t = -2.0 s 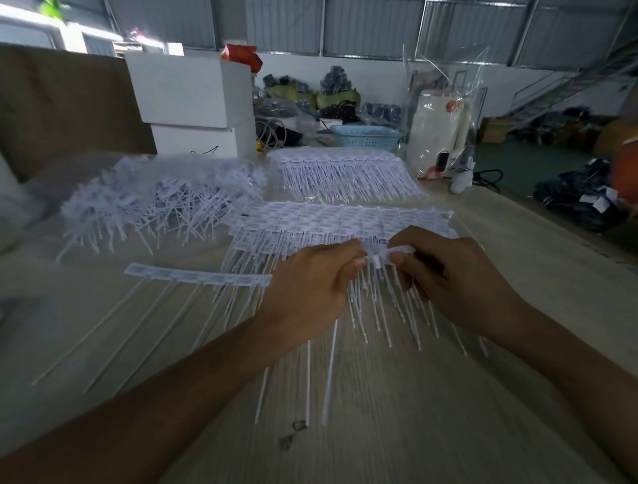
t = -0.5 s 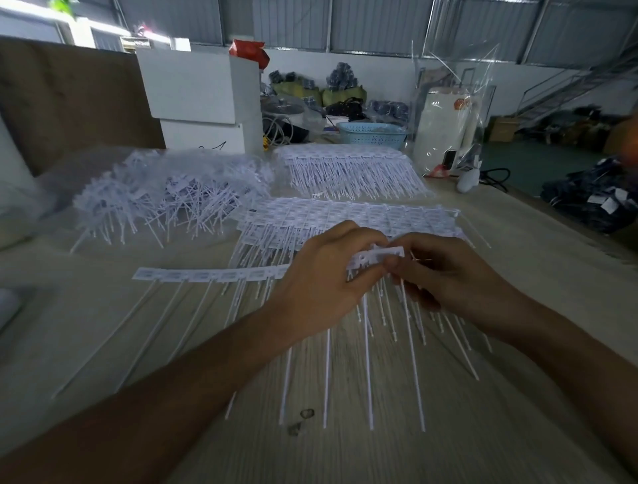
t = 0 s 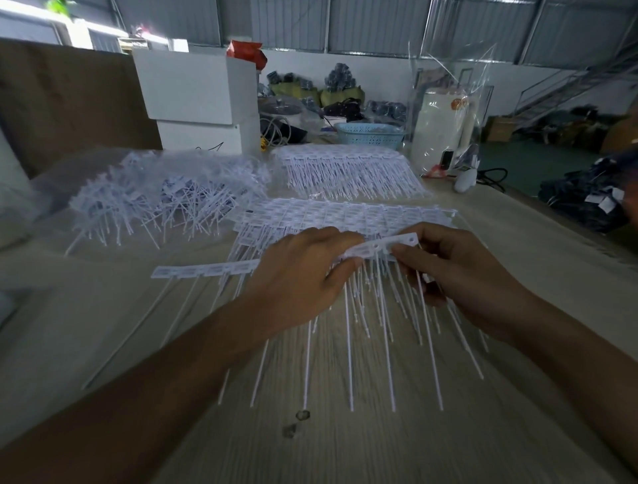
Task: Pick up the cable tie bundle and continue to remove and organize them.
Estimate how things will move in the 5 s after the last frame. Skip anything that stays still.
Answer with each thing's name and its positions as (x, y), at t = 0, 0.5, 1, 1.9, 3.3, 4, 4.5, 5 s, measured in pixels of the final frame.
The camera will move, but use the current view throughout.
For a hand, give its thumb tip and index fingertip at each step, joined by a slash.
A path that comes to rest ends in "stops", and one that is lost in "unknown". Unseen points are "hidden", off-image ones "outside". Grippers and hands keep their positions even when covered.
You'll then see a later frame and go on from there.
strip of white cable ties: (289, 269) (289, 274) (287, 279) (286, 278) (295, 268) (290, 277) (295, 272) (303, 277)
bundle of loose white cable ties: hidden hidden hidden hidden (426, 243) (422, 246) (419, 251) (452, 221)
left hand: (358, 257)/(364, 242) (354, 259)/(358, 257) (359, 264)/(362, 260) (357, 262)/(364, 262) (355, 256)/(359, 244) (355, 251)/(361, 252) (364, 269)/(370, 260) (379, 296)/(392, 283)
right hand: (394, 246)/(392, 257) (393, 253)/(388, 253) (397, 248)/(389, 252) (402, 252)/(401, 255) (397, 242)/(393, 271) (389, 248)/(410, 271) (395, 247)/(404, 270) (434, 208)/(426, 220)

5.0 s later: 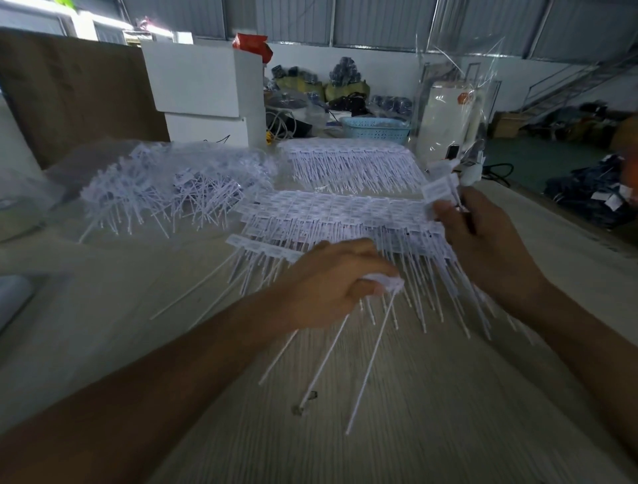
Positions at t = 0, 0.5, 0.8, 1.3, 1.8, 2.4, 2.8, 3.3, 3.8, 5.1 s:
strip of white cable ties: (309, 265) (303, 262) (303, 257) (311, 255) (308, 262) (301, 251) (304, 255) (318, 258) stops
bundle of loose white cable ties: (457, 212) (445, 204) (419, 237) (418, 232) (410, 243) (416, 236) (414, 230) (423, 230) stops
left hand: (384, 284)/(396, 273) (379, 265)/(383, 247) (381, 251)/(375, 241) (361, 247)/(367, 226) (358, 240)/(359, 255) (362, 261)/(373, 241) (379, 262)/(376, 238) (383, 254)/(379, 232) (360, 241)/(368, 237) (352, 241)/(375, 232)
right hand: (439, 199)/(430, 212) (437, 196)/(410, 216) (386, 233)/(395, 268) (392, 228)/(394, 263) (389, 243)/(400, 264) (395, 237)/(410, 262) (402, 223)/(401, 265) (394, 229)/(410, 256) (397, 232)/(406, 262) (401, 229)/(404, 258)

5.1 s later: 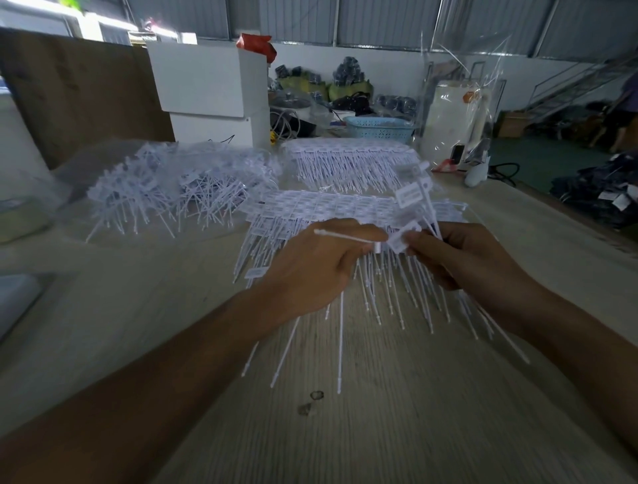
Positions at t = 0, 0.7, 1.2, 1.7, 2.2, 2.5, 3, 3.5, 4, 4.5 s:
strip of white cable ties: (324, 262) (322, 269) (332, 258) (324, 244) (327, 269) (346, 249) (338, 268) (340, 282) (336, 263) (341, 266)
bundle of loose white cable ties: (434, 228) (425, 230) (430, 236) (423, 240) (424, 232) (438, 224) (420, 242) (425, 236) (415, 233) (412, 241)
left hand: (358, 241)/(381, 232) (383, 256)/(381, 237) (380, 247)/(391, 224) (363, 230)/(371, 207) (397, 267)/(384, 219) (381, 256)/(383, 229) (369, 241)/(368, 258) (380, 266)/(386, 252) (375, 245)/(379, 246) (373, 256)/(383, 235)
right hand: (408, 229)/(411, 258) (407, 231)/(394, 255) (411, 225)/(388, 253) (413, 219)/(379, 244) (403, 225)/(400, 258) (412, 221)/(415, 252) (397, 238)/(399, 268) (393, 240)/(395, 241) (399, 236)/(408, 273) (395, 244)/(402, 279)

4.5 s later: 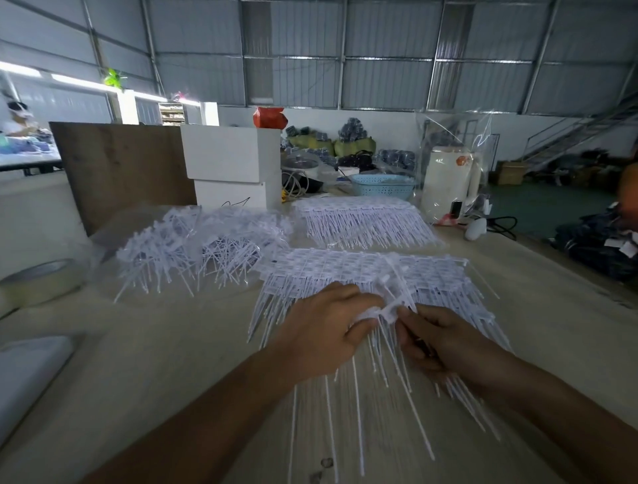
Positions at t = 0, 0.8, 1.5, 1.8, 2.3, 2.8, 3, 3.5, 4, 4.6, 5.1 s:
strip of white cable ties: (347, 327) (367, 322) (352, 325) (351, 326) (351, 329) (352, 329) (352, 320) (348, 315) (355, 325) (354, 315) (365, 331)
bundle of loose white cable ties: (411, 305) (419, 295) (415, 301) (414, 302) (415, 299) (420, 300) (415, 300) (409, 317) (408, 310) (416, 306) (413, 313)
left hand: (376, 318)/(385, 298) (388, 318)/(395, 289) (374, 308)/(383, 307) (374, 310)/(382, 310) (373, 309)/(382, 305) (380, 312)/(384, 302) (378, 303)/(384, 292) (371, 292)/(376, 284) (373, 289)/(382, 289) (373, 299)/(384, 281) (379, 321)/(379, 291)
right hand: (395, 308)/(404, 341) (400, 293)/(405, 322) (396, 305)/(403, 329) (395, 307)/(402, 329) (397, 304)/(403, 327) (397, 299)/(388, 312) (398, 303)/(381, 309) (387, 316)/(386, 343) (392, 308)/(415, 339) (404, 296)/(405, 329) (387, 311)/(399, 339)

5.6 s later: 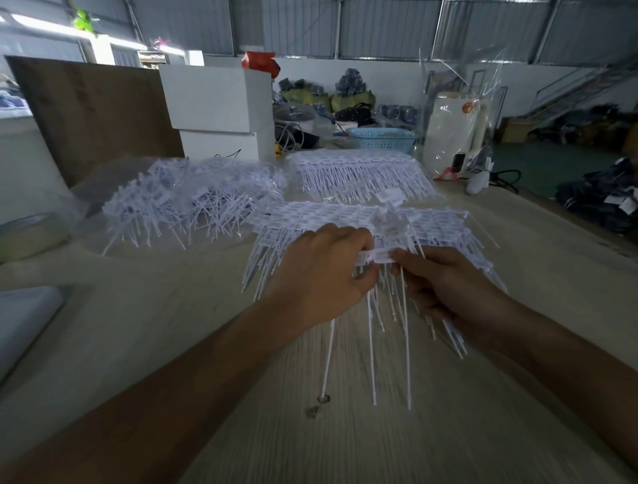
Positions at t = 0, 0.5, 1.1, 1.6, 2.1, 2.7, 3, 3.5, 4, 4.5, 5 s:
strip of white cable ties: (367, 271) (371, 271) (370, 262) (366, 264) (349, 256) (350, 259) (374, 274) (379, 257) (376, 256) (383, 238) (372, 210)
bundle of loose white cable ties: (411, 250) (415, 245) (416, 244) (416, 244) (411, 252) (410, 254) (408, 253) (421, 241) (422, 239) (423, 232) (429, 222)
left hand: (378, 260)/(373, 246) (378, 262)/(376, 260) (366, 250)/(366, 265) (372, 252)/(378, 247) (359, 242)/(368, 223) (367, 262)/(373, 224) (397, 286)/(381, 248) (370, 249)/(374, 245) (370, 245)/(379, 259) (369, 240)/(377, 234) (373, 210)/(385, 219)
right hand: (394, 249)/(400, 275) (398, 246)/(401, 274) (398, 247)/(399, 273) (401, 245)/(393, 269) (396, 248)/(425, 280) (396, 253)/(396, 282) (388, 254)/(399, 282) (403, 240)/(400, 266) (396, 243)/(393, 259) (407, 230)/(401, 253) (423, 214)/(412, 246)

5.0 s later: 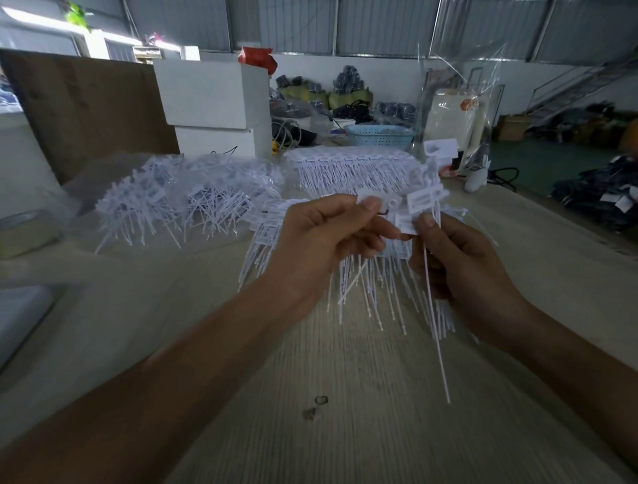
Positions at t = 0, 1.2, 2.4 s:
bundle of loose white cable ties: (429, 220) (411, 240) (236, 240)
clear plastic bag of cable ties: (185, 197) (185, 197) (171, 193)
left hand: (372, 208)/(384, 216) (373, 218)/(377, 215) (162, 209)/(162, 198)
right hand: (423, 212)/(412, 244) (384, 241)/(395, 270) (226, 249)/(224, 259)

